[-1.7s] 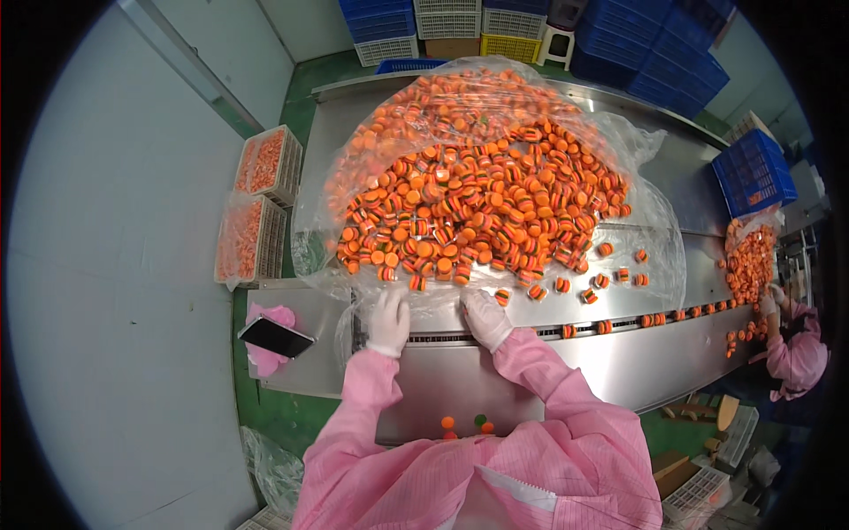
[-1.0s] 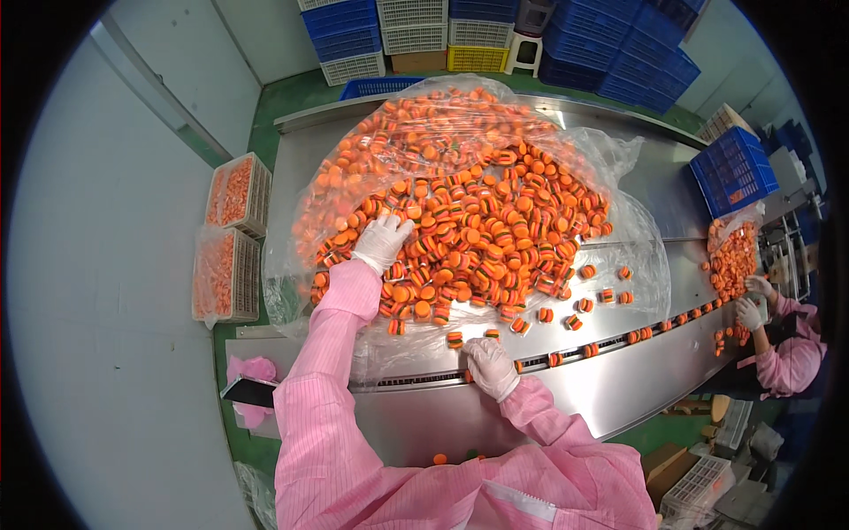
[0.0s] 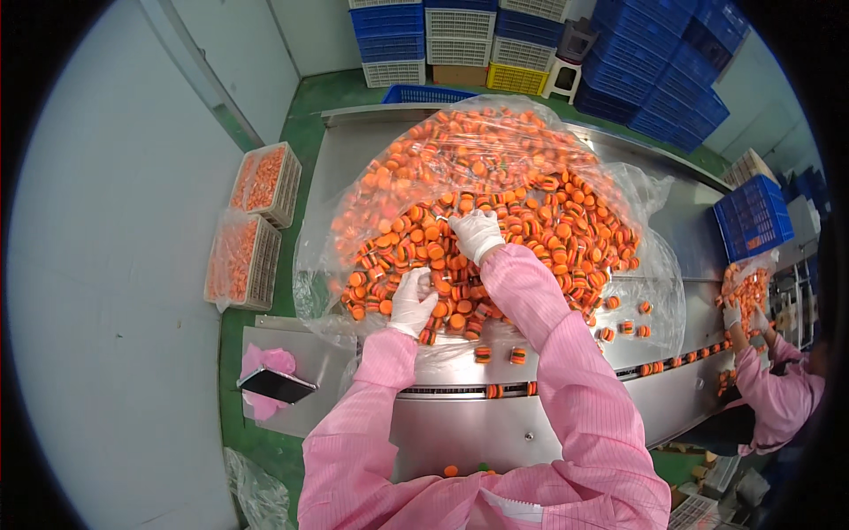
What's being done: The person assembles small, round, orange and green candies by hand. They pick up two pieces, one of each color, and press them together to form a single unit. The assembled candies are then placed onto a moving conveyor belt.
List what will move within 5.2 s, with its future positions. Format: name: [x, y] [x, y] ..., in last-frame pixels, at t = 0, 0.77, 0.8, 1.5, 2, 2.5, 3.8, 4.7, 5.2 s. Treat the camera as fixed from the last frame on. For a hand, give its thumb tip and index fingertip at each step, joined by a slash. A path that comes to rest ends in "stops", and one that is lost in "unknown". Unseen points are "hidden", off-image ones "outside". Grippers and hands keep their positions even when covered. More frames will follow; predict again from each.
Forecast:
orange and green burger candy: hidden [482, 210] [485, 212] [512, 278] [488, 358] [464, 393] hidden hidden hidden
round red candy piece: hidden hidden hidden [483, 284] [475, 362] [460, 397] hidden hidden hidden
left hand: [434, 295]/[427, 271] [437, 236]/[439, 230] [438, 226]/[442, 219] [469, 291]/[478, 277] [477, 370]/[479, 364] [451, 372]/[464, 361] [390, 336]/[395, 331] [390, 312]/[383, 300] [389, 291]/[378, 286]
right hand: [464, 237]/[458, 227] [490, 208]/[486, 200] [493, 210]/[488, 203] [519, 278]/[507, 266] [496, 352]/[490, 343] [464, 399]/[464, 385] [445, 381]/[442, 367] [406, 292]/[409, 289] [400, 299]/[404, 293]

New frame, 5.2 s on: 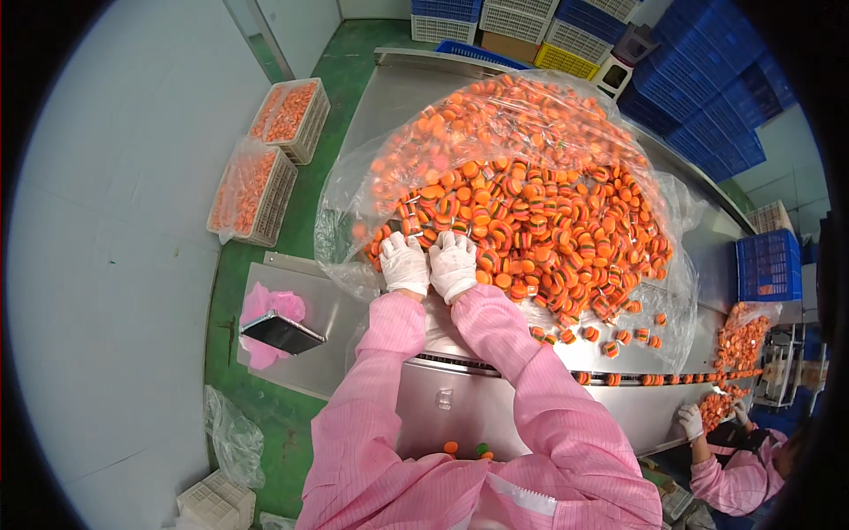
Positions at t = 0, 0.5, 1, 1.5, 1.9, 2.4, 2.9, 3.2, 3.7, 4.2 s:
orange layered burger candy: hidden hidden [466, 336] [486, 397] [463, 404] [469, 395] hidden hidden hidden hidden
small clear plastic candy tray: [444, 397] [444, 397] [444, 397] [440, 397] [457, 404] [466, 397] hidden hidden hidden hidden
left hand: [419, 248]/[408, 240] [423, 250]/[405, 238] [465, 344]/[467, 318] [439, 400]/[442, 377] [466, 414]/[469, 392] [466, 403]/[467, 384] [380, 285]/[375, 267] [384, 255]/[375, 247] [443, 302]/[438, 292] [486, 398]/[493, 384]
right hand: [430, 258]/[435, 253] [437, 258]/[433, 251] [464, 347]/[456, 324] [487, 397]/[480, 386] [466, 408]/[463, 395] [470, 401]/[474, 392] [526, 314]/[528, 303] [532, 331]/[535, 326] [516, 373]/[518, 361] [567, 377]/[574, 372]

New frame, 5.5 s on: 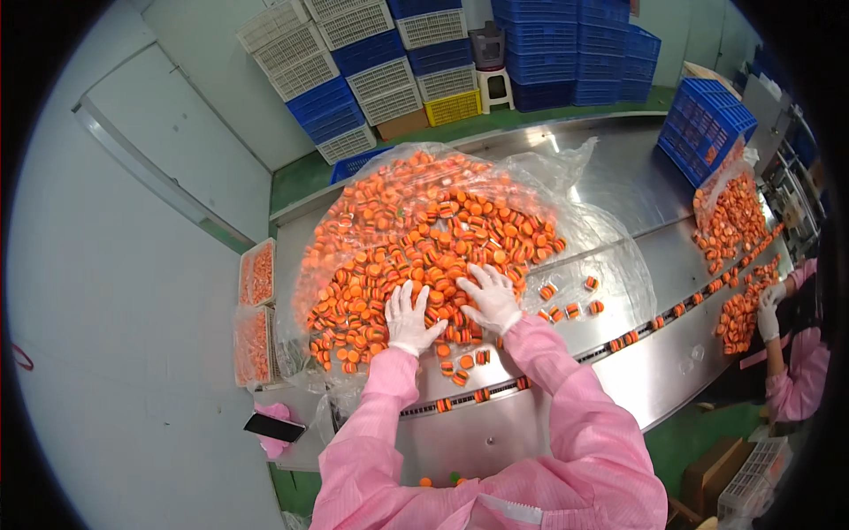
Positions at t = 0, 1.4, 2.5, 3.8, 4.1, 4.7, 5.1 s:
orange layered burger candy: hidden hidden hidden [422, 477] [402, 461] [397, 413] hidden
left hand: [443, 323]/[423, 288] [432, 372]/[429, 353] [430, 409]/[418, 405] [427, 481]/[423, 469] [408, 464]/[399, 453] [401, 414]/[389, 409] [359, 393]/[360, 382]
right hand: [468, 307]/[463, 280] [460, 305]/[449, 280] [544, 415]/[540, 407] [445, 486]/[437, 466] [439, 413]/[434, 402] [430, 404]/[428, 399] [430, 410]/[427, 401]

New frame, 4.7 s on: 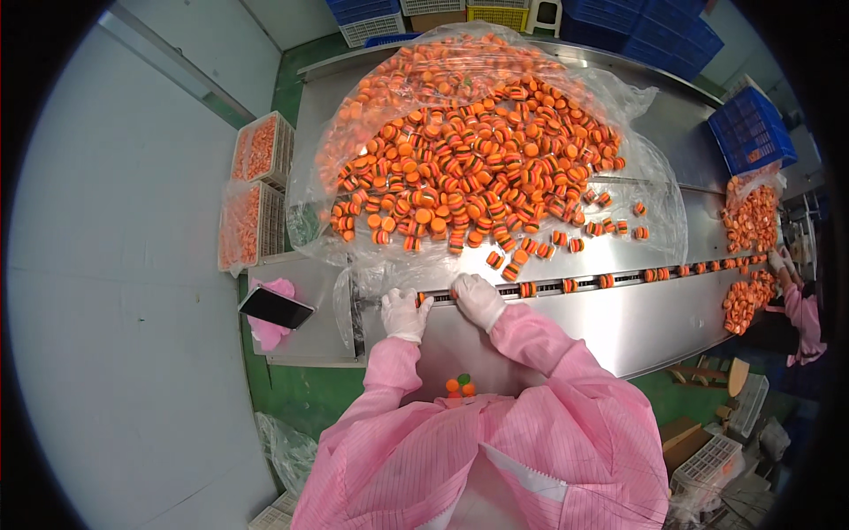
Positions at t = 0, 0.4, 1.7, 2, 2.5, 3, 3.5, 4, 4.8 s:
large clear plastic bag: [478, 150] [478, 150] [478, 150] [478, 150] [478, 150] [478, 150] [478, 150] [477, 139] [472, 121]
left hand: [425, 301]/[412, 294] [378, 273]/[380, 260] [383, 298]/[391, 290] [362, 266]/[368, 251] [403, 305]/[395, 287] [393, 303]/[387, 293] [394, 256]/[383, 232] [403, 118]/[410, 81] [377, 70]/[376, 66]
right hand: [460, 293]/[459, 287] [465, 298]/[463, 287] [407, 297]/[415, 284] [389, 299]/[399, 288] [446, 272]/[443, 271] [510, 317]/[505, 313] [482, 287]/[476, 276] [541, 95]/[536, 70] [539, 54]/[542, 50]

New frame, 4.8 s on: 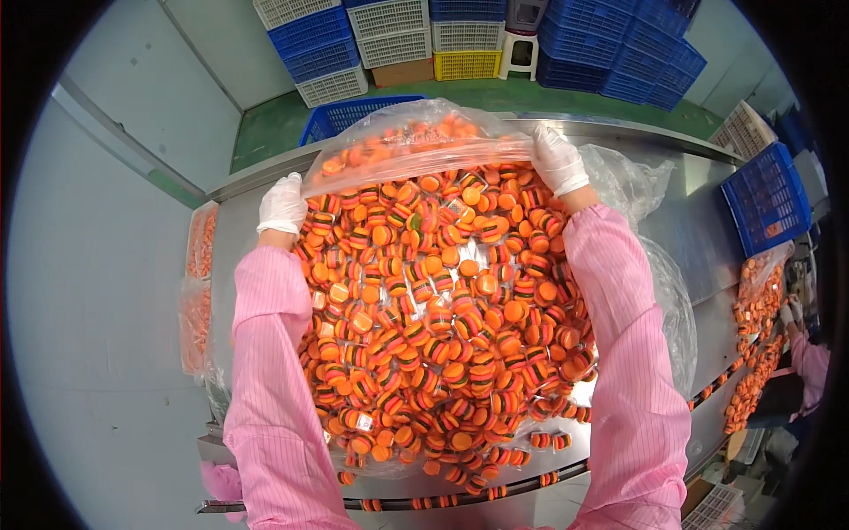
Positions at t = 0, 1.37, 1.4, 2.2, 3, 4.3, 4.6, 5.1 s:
large clear plastic bag: [438, 225] [454, 263] [452, 265] [459, 297] [434, 268] [389, 285] [381, 288] [379, 295]
left hand: [297, 191]/[295, 183] [294, 282]/[306, 274] [295, 287]/[307, 279] [334, 354]/[336, 349] [294, 267]/[300, 250] [256, 388]/[256, 381] [241, 384]/[246, 384] [227, 398]/[227, 390]
right hand: [530, 144]/[534, 136] [589, 236]/[583, 230] [591, 243]/[585, 237] [579, 308]/[577, 303] [543, 211]/[532, 173] [372, 180]/[369, 177] [372, 167]/[372, 160] [375, 174]/[374, 170]

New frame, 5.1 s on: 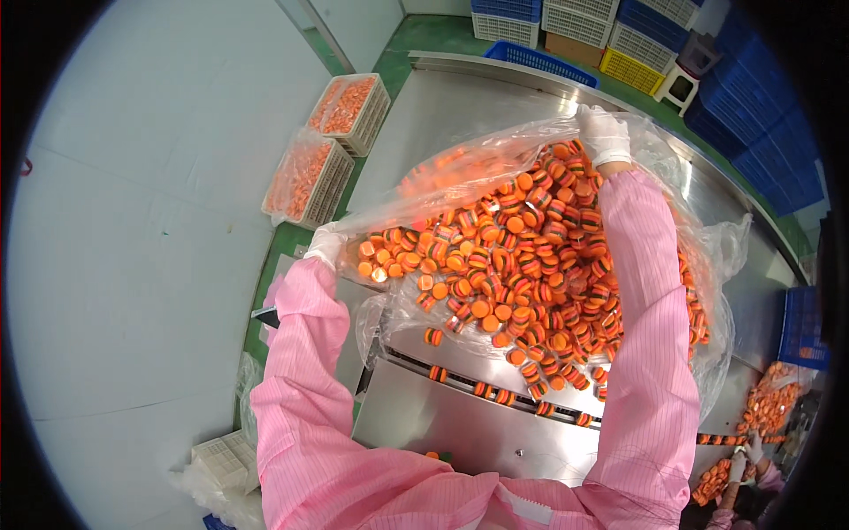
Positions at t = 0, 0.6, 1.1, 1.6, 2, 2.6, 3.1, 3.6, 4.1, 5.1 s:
large clear plastic bag: [511, 212] [553, 216] [586, 238] [589, 246] [598, 250] [574, 258] [567, 287] [555, 263] [547, 274] [539, 262]
left hand: [353, 224]/[354, 219] [400, 177]/[403, 173] [496, 126]/[486, 123] [507, 101]/[501, 99] [542, 101]/[544, 106] [310, 156]/[315, 150] [328, 310]/[370, 292] [356, 303]/[355, 302] [351, 330]/[333, 304] [414, 330]/[420, 319]
right hand: [587, 117]/[584, 115] [596, 170]/[598, 127] [457, 354]/[467, 315] [461, 372]/[478, 337] [473, 359]/[476, 339] [479, 384]/[485, 351] [469, 365]/[453, 350] [464, 360]/[463, 346] [442, 424]/[443, 402] [465, 434]/[474, 425]

